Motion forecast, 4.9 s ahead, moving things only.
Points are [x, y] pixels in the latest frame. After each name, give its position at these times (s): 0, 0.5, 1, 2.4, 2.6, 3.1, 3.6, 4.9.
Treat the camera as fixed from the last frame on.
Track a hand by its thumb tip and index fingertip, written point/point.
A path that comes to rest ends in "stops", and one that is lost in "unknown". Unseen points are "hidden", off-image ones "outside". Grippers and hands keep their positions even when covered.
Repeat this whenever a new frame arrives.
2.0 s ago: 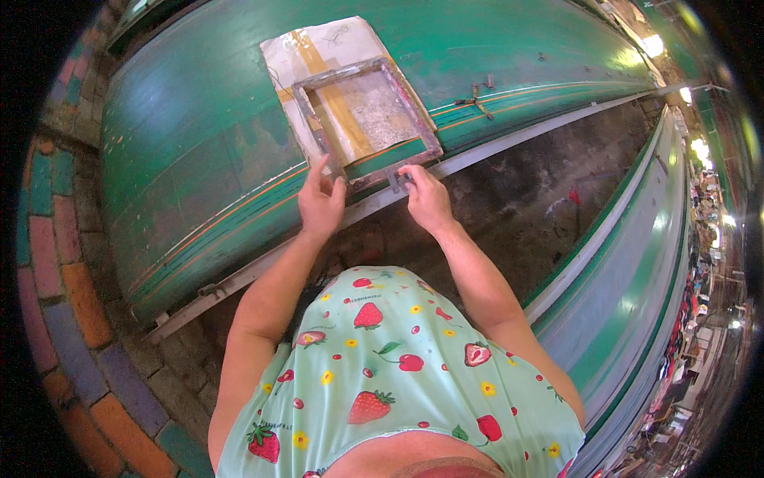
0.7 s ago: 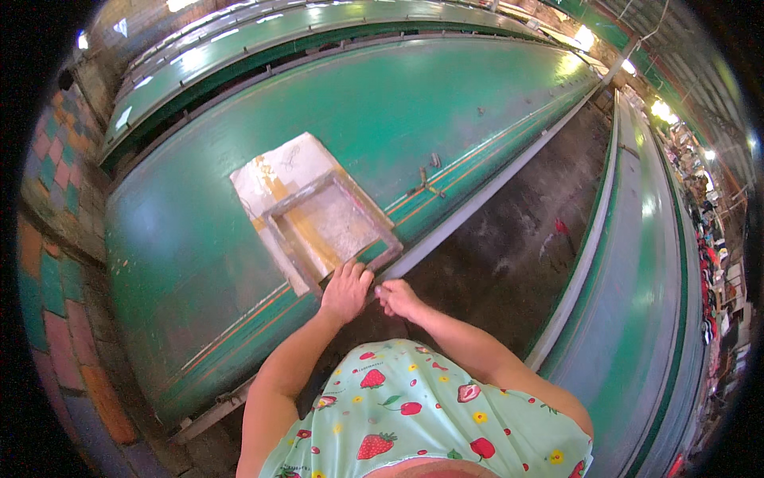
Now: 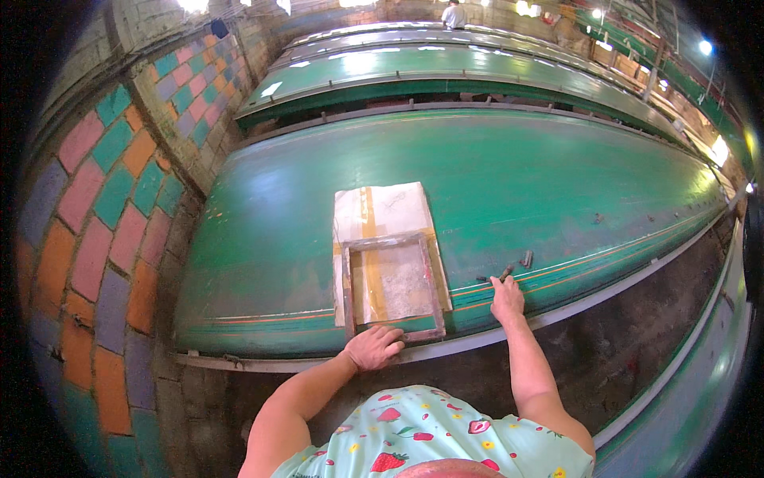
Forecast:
Y-shaped metal socket wrench: [503, 276] [492, 305] [410, 381] [410, 379] [415, 379] [416, 374] [465, 373] [397, 372]
left hand: [392, 357]/[402, 343] [393, 354]/[406, 340] [397, 348]/[412, 337] [390, 355]/[401, 347] [390, 355]/[400, 347] [386, 351]/[402, 342] [361, 323]/[345, 302] [363, 322]/[347, 300]
right hand: [495, 300]/[495, 281] [486, 310]/[493, 301] [416, 382]/[418, 371] [406, 378]/[408, 372] [406, 375]/[408, 371] [407, 373]/[407, 370] [453, 368]/[450, 372] [388, 374]/[397, 376]

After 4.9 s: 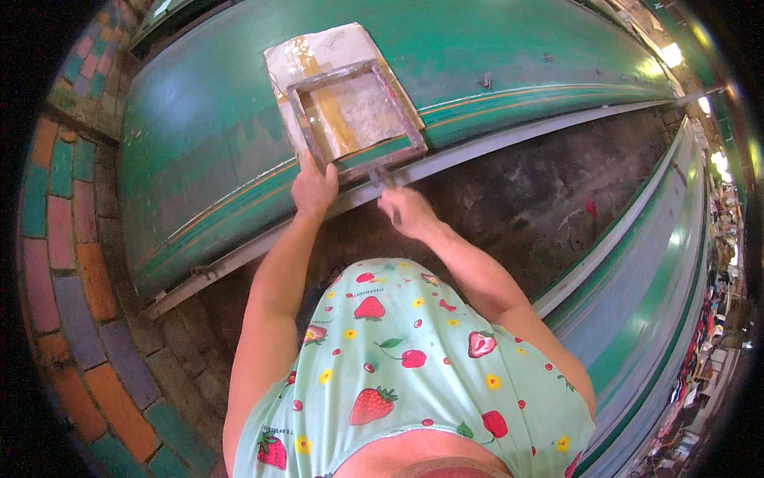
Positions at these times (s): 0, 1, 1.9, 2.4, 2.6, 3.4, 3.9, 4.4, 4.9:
Y-shaped metal socket wrench: [392, 198] [392, 210] [428, 194] [404, 199] [395, 195] [400, 209] [398, 210] [399, 214] [402, 214]
left hand: [330, 165]/[305, 149] [332, 164]/[306, 151] [328, 166]/[306, 155] [329, 166]/[304, 154] [330, 167]/[305, 153] [364, 184]/[379, 165] [370, 185]/[377, 174] [370, 189]/[374, 179] [368, 189]/[379, 172]
right hand: [380, 207]/[390, 206] [377, 211]/[369, 208] [414, 191]/[419, 172] [388, 196]/[398, 193] [386, 199]/[394, 200] [397, 206]/[405, 202] [390, 209]/[394, 206] [389, 214]/[389, 215] [391, 217]/[392, 216]

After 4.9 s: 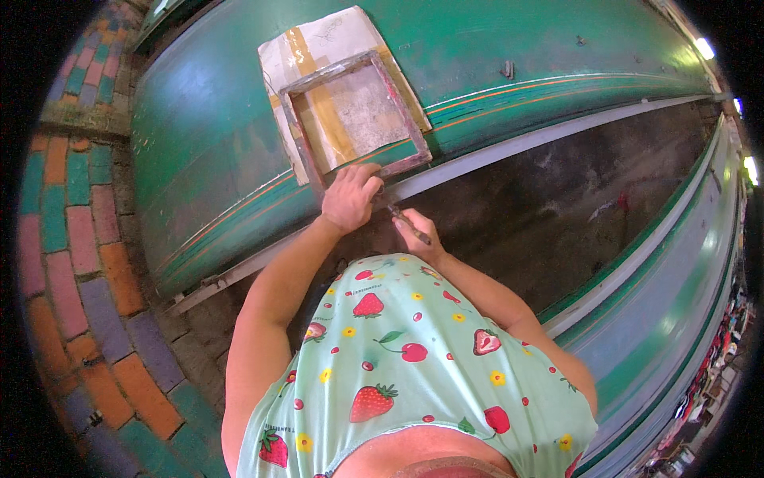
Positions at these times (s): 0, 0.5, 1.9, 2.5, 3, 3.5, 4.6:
Y-shaped metal socket wrench: [407, 222] [465, 214] [465, 173] [487, 96] stops
small metal stopper clamp: [507, 69] [507, 69] [507, 69] [484, 88] [465, 105] [387, 182] [395, 192]
left hand: [369, 198]/[379, 182] [326, 175]/[305, 158] [321, 178]/[303, 158] [336, 181]/[313, 158] [338, 182]/[316, 162] [339, 175]/[316, 154] [385, 186]/[394, 172]
right hand: [396, 224]/[397, 222] [452, 209]/[471, 189] [459, 170]/[460, 154] [441, 101]/[422, 82] [454, 108]/[457, 97] [397, 188]/[395, 173] [393, 197]/[402, 194]

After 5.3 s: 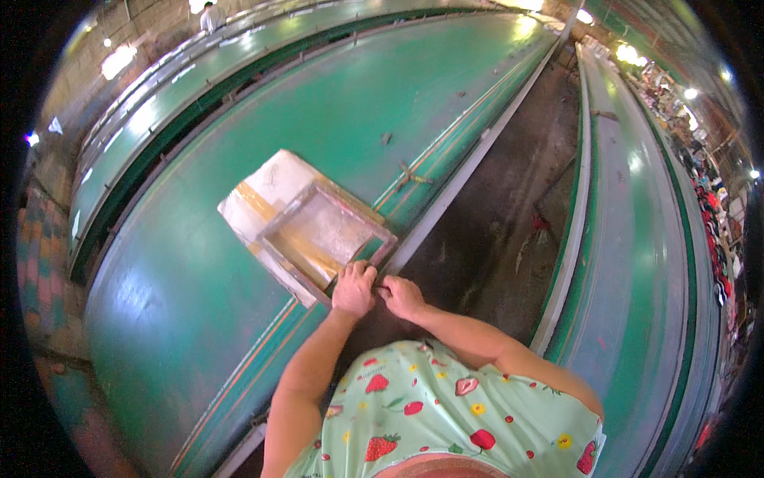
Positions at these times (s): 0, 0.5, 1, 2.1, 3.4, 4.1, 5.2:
Y-shaped metal socket wrench: [411, 177] [411, 177] [399, 196] [398, 302] [404, 297] [396, 305] [429, 324]
left hand: [371, 290]/[372, 275] [365, 300]/[370, 277] [366, 295]/[371, 278] [371, 285]/[374, 272] [366, 294]/[371, 272] [371, 291]/[372, 276] [326, 294]/[307, 279]
right hand: [378, 290]/[384, 287] [412, 200]/[410, 189] [399, 201]/[397, 191] [400, 299]/[397, 292] [397, 297]/[397, 292] [395, 305]/[397, 298] [423, 326]/[426, 326]

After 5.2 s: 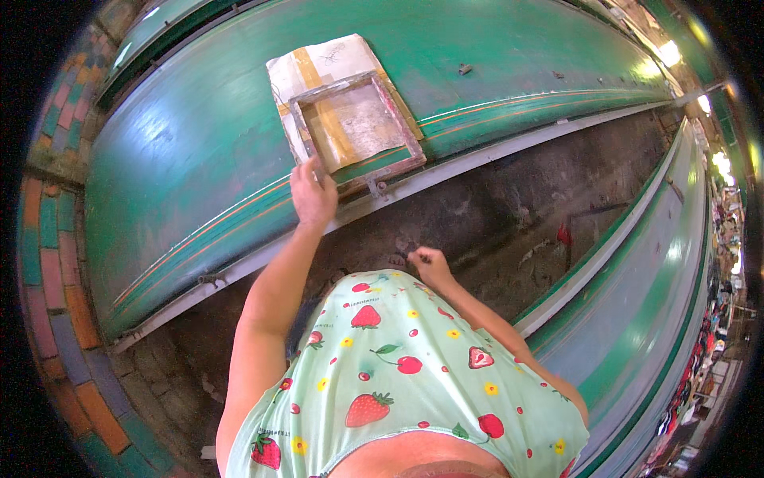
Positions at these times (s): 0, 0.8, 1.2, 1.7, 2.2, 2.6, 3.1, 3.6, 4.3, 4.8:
Y-shaped metal socket wrench: [413, 258] [411, 190] [394, 215] [397, 211] [457, 213] [424, 199] [435, 125] [453, 102] stops
small metal stopper clamp: [464, 69] [464, 69] [464, 69] [464, 69] [464, 69] [464, 69] [464, 69] [400, 85] [406, 115] [375, 181]
left hand: [330, 180]/[319, 158] [325, 176]/[311, 179] [324, 180]/[311, 184] [326, 182]/[312, 183] [318, 172]/[310, 171] [320, 171]/[309, 163] [330, 176]/[321, 170] [335, 181]/[317, 165] [333, 178]/[317, 161] [331, 169]/[316, 156]
right hand: [406, 257]/[410, 259] [396, 205]/[406, 202] [385, 230]/[391, 228] [390, 223]/[380, 221] [447, 220]/[440, 216] [415, 201]/[410, 195] [429, 128]/[427, 123] [407, 88]/[417, 84] [415, 120]/[419, 113] [384, 187]/[386, 174]

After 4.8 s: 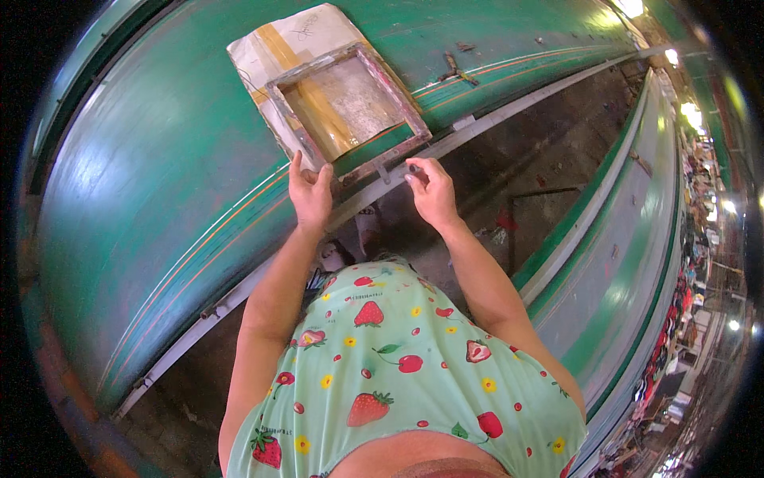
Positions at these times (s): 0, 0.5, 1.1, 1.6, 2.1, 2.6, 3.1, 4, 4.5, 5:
Y-shaped metal socket wrench: [456, 73] [456, 73] [456, 73] [456, 73] [456, 73] [456, 73] [455, 121] [416, 203] stops
small metal stopper clamp: [415, 171] [395, 171] [397, 183] [400, 186] hidden hidden hidden hidden hidden hidden
left hand: [328, 167]/[299, 153] [346, 184]/[339, 154] [386, 168]/[394, 157] [380, 173]/[386, 161] [367, 186]/[379, 169] [367, 193]/[378, 173] [379, 185]/[383, 170] [382, 174]/[388, 162] [379, 182]/[387, 169] [377, 181]/[385, 167]
right hand: [408, 177]/[410, 161] [396, 174]/[397, 158] [396, 183]/[400, 181] [391, 184]/[398, 185] [381, 181]/[394, 194] [450, 88]/[438, 71] [436, 131]/[439, 114] [413, 200]/[413, 193] [402, 202]/[402, 205] [404, 198]/[399, 208]

